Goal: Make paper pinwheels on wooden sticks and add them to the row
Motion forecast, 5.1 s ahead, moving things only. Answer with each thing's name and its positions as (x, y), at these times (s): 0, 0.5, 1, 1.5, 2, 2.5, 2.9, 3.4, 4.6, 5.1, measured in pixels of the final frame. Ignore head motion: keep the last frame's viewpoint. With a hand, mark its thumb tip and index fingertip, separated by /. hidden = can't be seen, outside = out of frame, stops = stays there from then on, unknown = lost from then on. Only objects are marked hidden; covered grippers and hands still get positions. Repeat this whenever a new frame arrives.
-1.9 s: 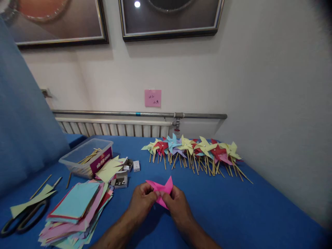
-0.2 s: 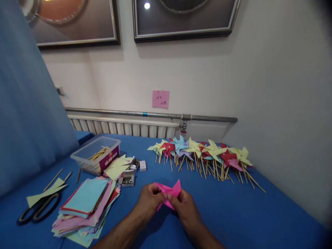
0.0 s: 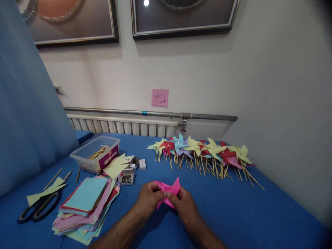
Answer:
bright pink paper pinwheel: (168, 192) (167, 192) (169, 191) (170, 190) (169, 190) (173, 187) stops
left hand: (169, 193)/(166, 195) (169, 192)/(164, 196) (169, 186)/(162, 194) (169, 186)/(163, 195) (167, 184)/(161, 194) (164, 187)/(165, 187) (166, 189)/(169, 188) (168, 191)/(170, 190) (169, 191)/(172, 191) (164, 186)/(170, 186)
right hand: (165, 192)/(164, 192) (166, 191)/(165, 189) (167, 189)/(167, 188) (170, 186)/(165, 187) (169, 188)/(165, 189) (171, 185)/(172, 188) (172, 185)/(168, 184) (172, 185)/(168, 183) (173, 183)/(169, 185) (172, 184)/(174, 188)

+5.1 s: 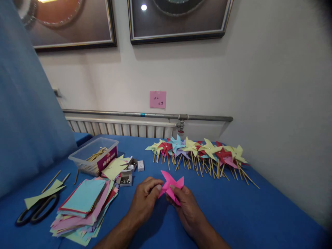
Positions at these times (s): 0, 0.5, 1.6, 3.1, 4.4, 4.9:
bright pink paper pinwheel: (171, 187) (165, 196) (164, 198) (168, 188) (170, 189) (163, 202)
left hand: (161, 186)/(167, 186) (156, 185)/(158, 177) (161, 192)/(161, 189) (165, 188)/(164, 187) (165, 188)/(170, 189) (158, 182)/(156, 175)
right hand: (169, 183)/(171, 188) (163, 194)/(162, 193) (163, 197)/(163, 195) (167, 188)/(168, 181) (168, 188)/(170, 182) (164, 200)/(163, 193)

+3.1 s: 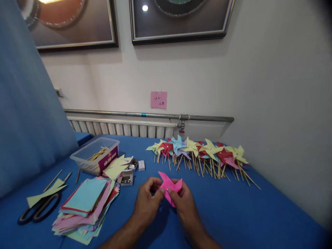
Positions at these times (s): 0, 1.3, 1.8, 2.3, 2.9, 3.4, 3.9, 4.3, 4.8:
bright pink paper pinwheel: (169, 188) (171, 189) (164, 202) (164, 204) (164, 200) (162, 189) (167, 190) stops
left hand: (166, 188)/(165, 187) (166, 188)/(171, 189) (159, 182)/(157, 175) (159, 202)/(166, 189) (163, 201)/(165, 190) (162, 189)/(159, 181) (169, 191)/(164, 186) (160, 186)/(165, 187) (162, 185)/(165, 184)
right hand: (167, 188)/(169, 181) (169, 188)/(171, 183) (165, 200)/(164, 193) (166, 205)/(161, 192) (164, 193)/(163, 186) (165, 192)/(166, 181) (167, 189)/(169, 180) (169, 189)/(170, 180) (169, 188)/(171, 180)

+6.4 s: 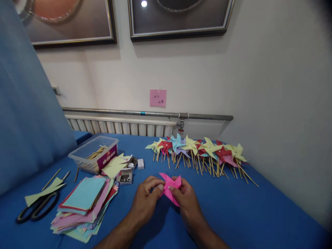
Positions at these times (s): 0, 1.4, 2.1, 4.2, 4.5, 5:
bright pink paper pinwheel: (170, 187) (163, 202) (161, 191) (169, 189) stops
left hand: (163, 185)/(168, 186) (160, 201)/(166, 185) (162, 191)/(158, 178) (163, 188)/(165, 191) (164, 188)/(165, 191) (164, 189)/(164, 193)
right hand: (168, 186)/(171, 179) (165, 202)/(161, 189) (167, 187)/(164, 181) unknown

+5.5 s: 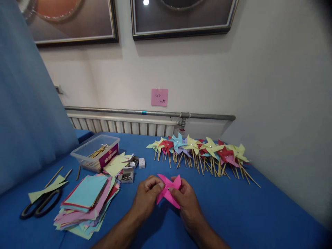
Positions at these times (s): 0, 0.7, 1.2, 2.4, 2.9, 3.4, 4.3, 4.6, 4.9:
left hand: (163, 182)/(164, 189) (169, 189)/(163, 183) (162, 179)/(158, 176) (163, 185)/(158, 177) (168, 189)/(164, 183) (164, 185)/(167, 187) (166, 188)/(168, 190) (164, 185)/(166, 187) (165, 185)/(168, 189)

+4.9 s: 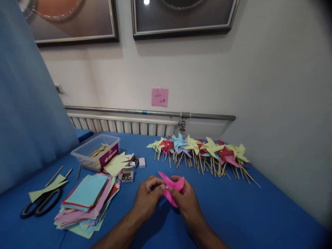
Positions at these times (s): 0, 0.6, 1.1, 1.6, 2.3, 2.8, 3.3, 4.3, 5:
bright pink paper pinwheel: (170, 187) (169, 188) (165, 197) (166, 198) (161, 189) (161, 186) (166, 184) (168, 188) (167, 189)
left hand: (164, 185)/(167, 189) (169, 187)/(164, 183) (163, 192)/(163, 178) (160, 198)/(168, 189) (161, 188)/(158, 180) (162, 185)/(157, 179) (168, 187)/(162, 184) (162, 185)/(165, 187) (160, 181)/(162, 187)
right hand: (169, 186)/(171, 178) (168, 185)/(171, 178) (163, 195)/(165, 185) (166, 199)/(162, 188) (166, 190)/(165, 176) (163, 190)/(169, 175) (165, 185)/(169, 175) (168, 187)/(171, 177) (168, 189)/(169, 177)

